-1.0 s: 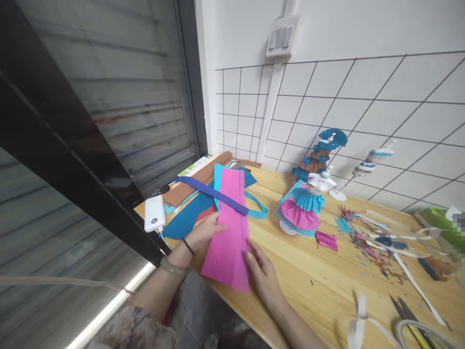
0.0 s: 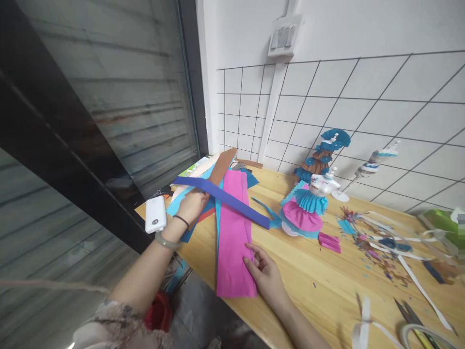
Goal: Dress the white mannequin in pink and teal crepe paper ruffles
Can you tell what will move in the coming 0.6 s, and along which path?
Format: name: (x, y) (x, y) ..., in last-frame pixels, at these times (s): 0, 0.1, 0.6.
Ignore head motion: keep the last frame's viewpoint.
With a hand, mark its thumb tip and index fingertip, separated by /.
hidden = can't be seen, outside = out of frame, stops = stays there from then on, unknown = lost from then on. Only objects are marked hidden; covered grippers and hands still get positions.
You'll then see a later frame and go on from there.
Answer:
pink crepe paper sheet: (235, 238) (235, 240) (242, 249)
dark blue paper strip: (222, 197) (228, 209) (231, 215)
brown crepe paper sheet: (217, 176) (216, 184) (220, 185)
left hand: (207, 199)/(205, 197) (213, 213)/(212, 211) (223, 225)/(222, 213)
right hand: (244, 256)/(243, 245) (244, 256)/(243, 245) (250, 271)/(245, 250)

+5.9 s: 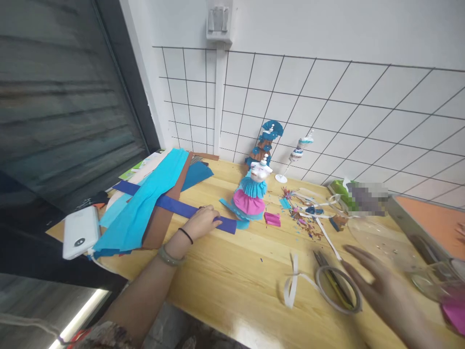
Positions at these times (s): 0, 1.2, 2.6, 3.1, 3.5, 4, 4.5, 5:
small pleated pink paper ruffle: (272, 219) (296, 187) (291, 176) (287, 178) (289, 179) (290, 179) (288, 179) (286, 181)
white mannequin with pink and teal skirt: (252, 192) (252, 192) (260, 205) (261, 208) (262, 207) (264, 202) (257, 200) (258, 203)
left hand: (221, 222)/(219, 221) (243, 159)/(240, 146) (271, 190)/(260, 159) (270, 196)/(265, 163) (271, 199)/(266, 161) (270, 192)/(262, 162) (268, 183)/(257, 159) (272, 188)/(264, 159)
right hand: (330, 257)/(325, 244) (297, 193)/(304, 186) (288, 185)/(296, 170) (283, 185)/(292, 173) (285, 187)/(293, 174) (285, 186)/(293, 175) (284, 189)/(295, 175) (281, 193)/(296, 175)

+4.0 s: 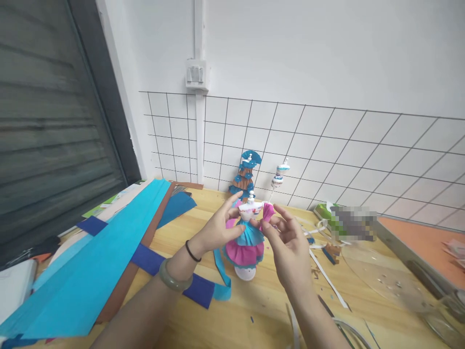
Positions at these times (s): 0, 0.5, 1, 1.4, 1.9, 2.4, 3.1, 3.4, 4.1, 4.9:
small pleated pink paper ruffle: (268, 211) (266, 211) (264, 214) (264, 216) (269, 215) (272, 214) (272, 213) (267, 220) (254, 224) (262, 230)
white mannequin with pink and teal skirt: (246, 239) (239, 237) (238, 242) (238, 246) (237, 249) (241, 238) (244, 238) stops
left hand: (251, 226)/(242, 192) (248, 216)/(237, 189) (252, 222)/(242, 189) (250, 228)/(244, 187) (250, 241)/(246, 190) (252, 226)/(242, 189) (251, 220)/(241, 191) (267, 235)/(268, 225) (263, 226)/(268, 227) (265, 238)/(275, 229)
right hand: (265, 219)/(274, 206) (264, 223)/(275, 206) (262, 228)/(275, 206) (262, 230)/(280, 207) (265, 228)/(283, 206) (269, 227)/(285, 206) (269, 227)/(287, 205) (266, 237)/(284, 212) (263, 237)/(258, 228) (263, 240)/(263, 232)

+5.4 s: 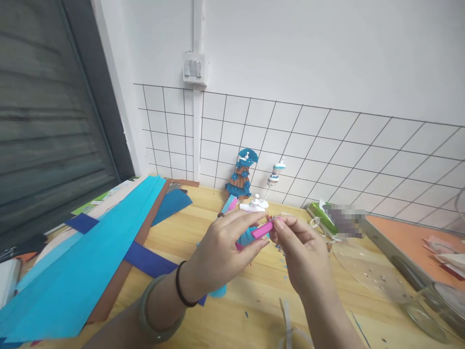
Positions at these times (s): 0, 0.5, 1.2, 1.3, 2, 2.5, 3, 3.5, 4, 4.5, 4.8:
left hand: (266, 238)/(271, 216) (261, 228)/(268, 217) (261, 228)/(267, 227) (260, 230)/(268, 229) (248, 217)/(245, 205) (256, 228)/(255, 225) (251, 224)/(253, 219) (250, 224)/(256, 227) (247, 220)/(253, 222) stops
right hand: (275, 221)/(271, 227) (264, 229)/(267, 214) (263, 229)/(261, 226) (263, 229)/(260, 226) (260, 223)/(261, 216) (258, 229)/(261, 214) (261, 225)/(265, 211) stops

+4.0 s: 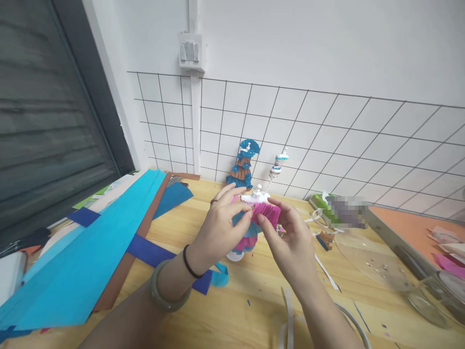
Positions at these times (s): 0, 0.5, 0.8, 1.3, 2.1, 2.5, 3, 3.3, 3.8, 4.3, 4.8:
left hand: (249, 211)/(256, 213) (250, 211)/(256, 215) (250, 211)/(256, 215) (249, 211)/(247, 213) (249, 211)/(248, 209) (251, 211)/(249, 210) (248, 210)/(248, 214) (246, 210)/(246, 214) (245, 211)/(241, 216) (246, 211)/(246, 217) (249, 212)/(249, 214)

